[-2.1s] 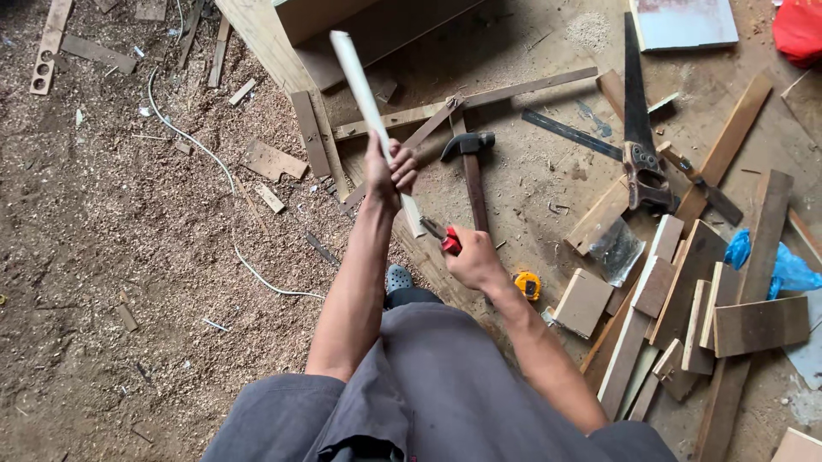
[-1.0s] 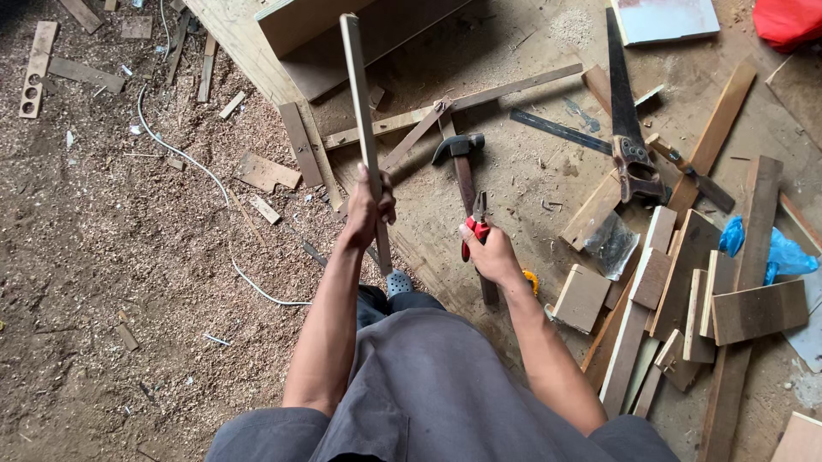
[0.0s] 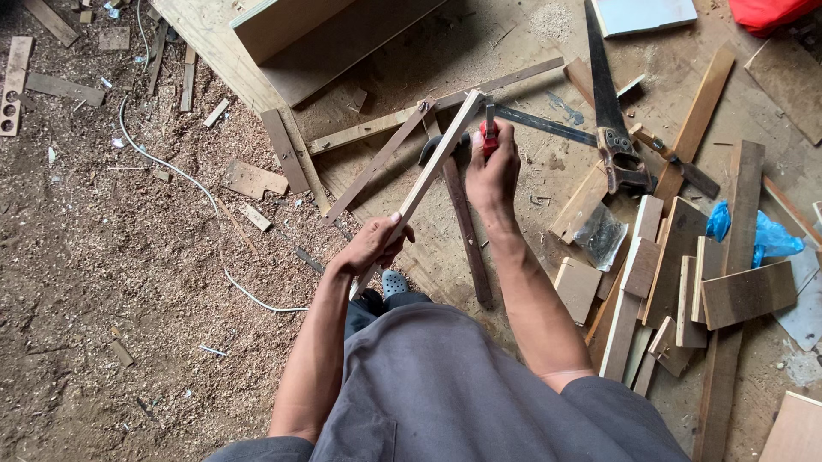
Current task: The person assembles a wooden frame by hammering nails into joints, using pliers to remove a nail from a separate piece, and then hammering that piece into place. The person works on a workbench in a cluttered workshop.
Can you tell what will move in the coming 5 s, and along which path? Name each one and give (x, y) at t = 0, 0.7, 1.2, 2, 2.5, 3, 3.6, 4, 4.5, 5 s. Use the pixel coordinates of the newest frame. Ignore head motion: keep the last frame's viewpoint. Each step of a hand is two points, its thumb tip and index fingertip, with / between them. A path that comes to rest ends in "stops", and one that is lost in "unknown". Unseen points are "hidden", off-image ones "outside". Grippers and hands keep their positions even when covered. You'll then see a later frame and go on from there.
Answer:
pale wooden strip: (414, 199) (417, 199) (418, 195) (434, 208) (443, 203) (430, 211) (410, 207) (408, 217) (408, 209) (420, 208)
red-handled pliers: (489, 136) (487, 144) (491, 154) (506, 138) (514, 130) (488, 162) (474, 193) (479, 191) (484, 201) (478, 183)
left hand: (396, 214)/(409, 243) (399, 219)/(411, 243) (400, 218)/(406, 232) (423, 227)/(422, 250) (430, 220)/(426, 248) (415, 217)/(426, 223) (420, 187)/(441, 185) (426, 196)/(443, 193) (420, 188)/(446, 185) (428, 191)/(446, 156)
right hand: (477, 134)/(484, 127) (476, 140)/(482, 143) (472, 156)/(481, 157) (501, 133)/(499, 144) (503, 136)/(503, 142) (463, 156)/(458, 172) (458, 186)/(440, 190) (458, 198)/(454, 206) (458, 202)/(447, 186) (462, 183)/(462, 173)

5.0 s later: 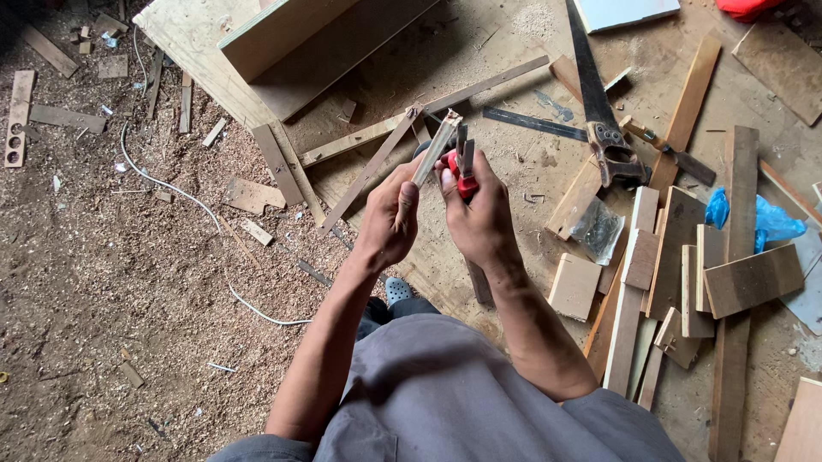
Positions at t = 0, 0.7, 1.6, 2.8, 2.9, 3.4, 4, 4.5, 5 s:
pale wooden strip: (406, 199) (408, 203) (413, 221) (398, 196) (395, 195) (393, 196) (384, 197) (384, 200) (380, 203)
red-handled pliers: (464, 173) (462, 178) (474, 146) (465, 173) (463, 173) (469, 179) (462, 182) (464, 185) (455, 187)
left hand: (411, 181)/(429, 148) (415, 187)/(426, 154) (425, 178)/(439, 203) (406, 176)/(411, 197) (407, 175)/(407, 199) (403, 177)/(401, 204) (396, 183)/(392, 208) stops
right hand: (447, 173)/(447, 164) (440, 174)/(452, 180) (471, 129)/(477, 143) (442, 173)/(442, 155) (444, 175)/(444, 157) (443, 175)/(447, 187) (445, 184)/(457, 196) (441, 184)/(456, 195) (439, 192)/(449, 206)

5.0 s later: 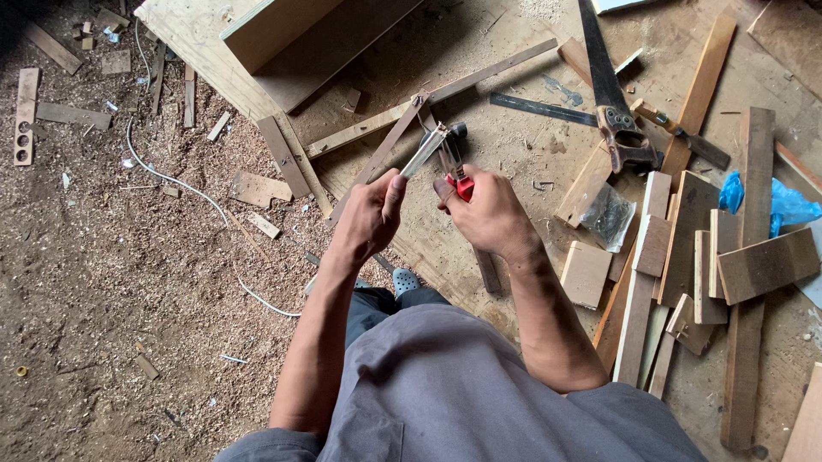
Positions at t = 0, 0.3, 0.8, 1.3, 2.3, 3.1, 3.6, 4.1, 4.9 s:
pale wooden strip: (383, 198) (381, 197) (403, 200) (426, 209) (391, 222) (399, 221) (386, 203) (379, 205) (397, 183)
red-handled pliers: (459, 180) (467, 179) (448, 159) (458, 140) (473, 164) (467, 162) (463, 176) (462, 187) (463, 136)
left hand: (400, 180)/(396, 207) (403, 180)/(394, 205) (408, 177)/(417, 194) (439, 190)/(435, 210) (374, 177)/(397, 226) (394, 187)/(409, 228) (401, 181)/(396, 204) (394, 191)/(394, 205) (407, 160)/(407, 195)
right hand: (442, 185)/(453, 199) (447, 178)/(460, 189) (431, 149)/(441, 169) (455, 126)/(460, 136) (448, 162)/(455, 161) (461, 157)/(470, 130) (442, 182)/(455, 176) (427, 178)/(451, 186) (451, 125)/(458, 139)

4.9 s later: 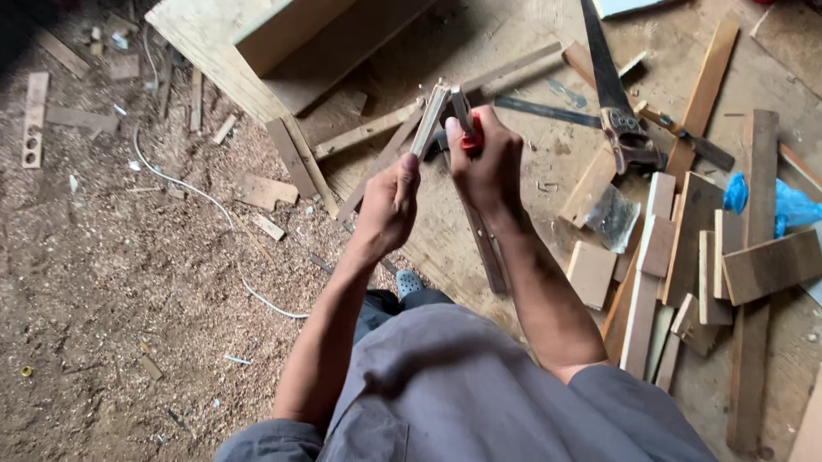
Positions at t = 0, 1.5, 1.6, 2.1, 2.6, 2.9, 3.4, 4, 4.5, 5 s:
pale wooden strip: (403, 180) (399, 191) (398, 187) (400, 210) (389, 209) (390, 227) (394, 242) (386, 237) (389, 229) (390, 219)
red-handled pliers: (469, 132) (473, 166) (472, 161) (452, 132) (451, 142) (471, 200) (475, 218) (473, 190) (472, 181) (475, 182)
left hand: (413, 156)/(412, 191) (416, 172)/(406, 201) (414, 171)/(406, 198) (408, 167)/(415, 203) (391, 154)/(398, 199) (396, 198)/(403, 236) (407, 207)/(405, 247) (378, 181)/(390, 233) (389, 175)/(402, 219) (396, 179)/(403, 217)
right hand: (458, 121)/(465, 135) (447, 165)/(463, 174) (444, 162)/(461, 183) (446, 119)/(452, 133) (437, 168)/(449, 141) (452, 226)/(455, 206) (456, 239)/(468, 235) (479, 186)/(456, 184) (469, 192)/(448, 179) (457, 211)/(443, 170)

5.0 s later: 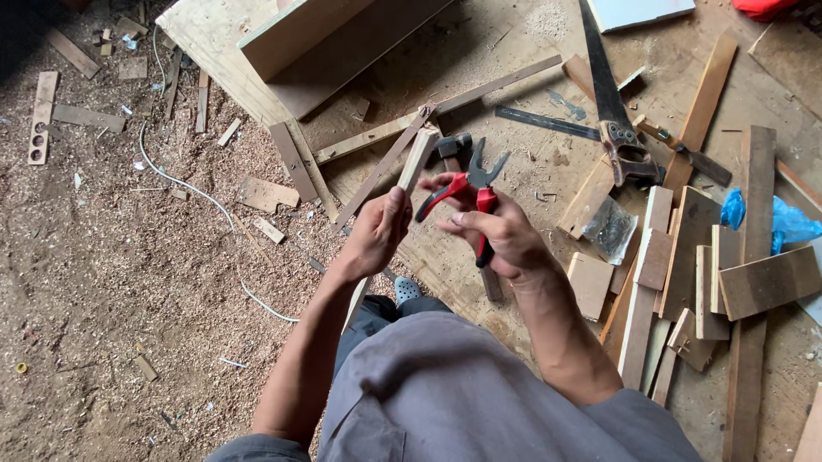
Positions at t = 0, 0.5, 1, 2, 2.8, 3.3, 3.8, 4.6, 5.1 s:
pale wooden strip: (389, 228) (398, 232) (402, 226) (415, 219) (380, 234) (392, 263) (378, 220) (383, 220) (373, 205)
red-handled pliers: (473, 194) (468, 178) (471, 180) (475, 167) (459, 162) (474, 247) (465, 216) (467, 219) (473, 233)
left hand: (396, 190)/(401, 226) (408, 192)/(412, 231) (416, 194)/(410, 226) (429, 190)/(427, 219) (389, 178)/(389, 225) (406, 243)/(399, 283) (392, 193)/(380, 230) (396, 194)/(386, 231) (385, 191)/(367, 219)
right hand: (455, 222)/(442, 182) (461, 189)/(461, 169) (463, 188)/(466, 168) (465, 152)/(467, 168) (442, 187)/(449, 157) (458, 276)/(466, 267) (465, 239)/(458, 236) (468, 229)/(449, 238) (484, 228)/(454, 255)

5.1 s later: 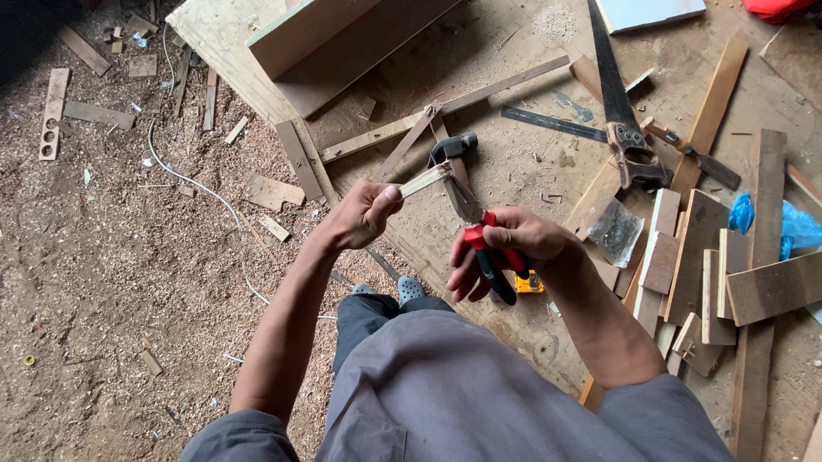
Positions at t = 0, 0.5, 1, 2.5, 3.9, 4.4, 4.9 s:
pale wooden strip: (379, 204) (379, 205) (383, 201) (404, 200) (399, 211) (414, 210) (410, 206)
red-handled pliers: (480, 234) (477, 239) (482, 254) (491, 224) (489, 219) (485, 228) (472, 221)
left hand: (392, 190)/(373, 218) (391, 190)/(372, 221) (403, 198)/(405, 218) (432, 188)/(406, 217) (424, 191)/(403, 227) (430, 203)/(420, 206) (424, 202)/(412, 216)
right hand: (492, 229)/(460, 256) (488, 238)/(466, 258) (496, 251)/(474, 276) (454, 244)/(464, 255) (480, 235)/(469, 252) (454, 236)/(466, 248) (450, 241)/(452, 251)

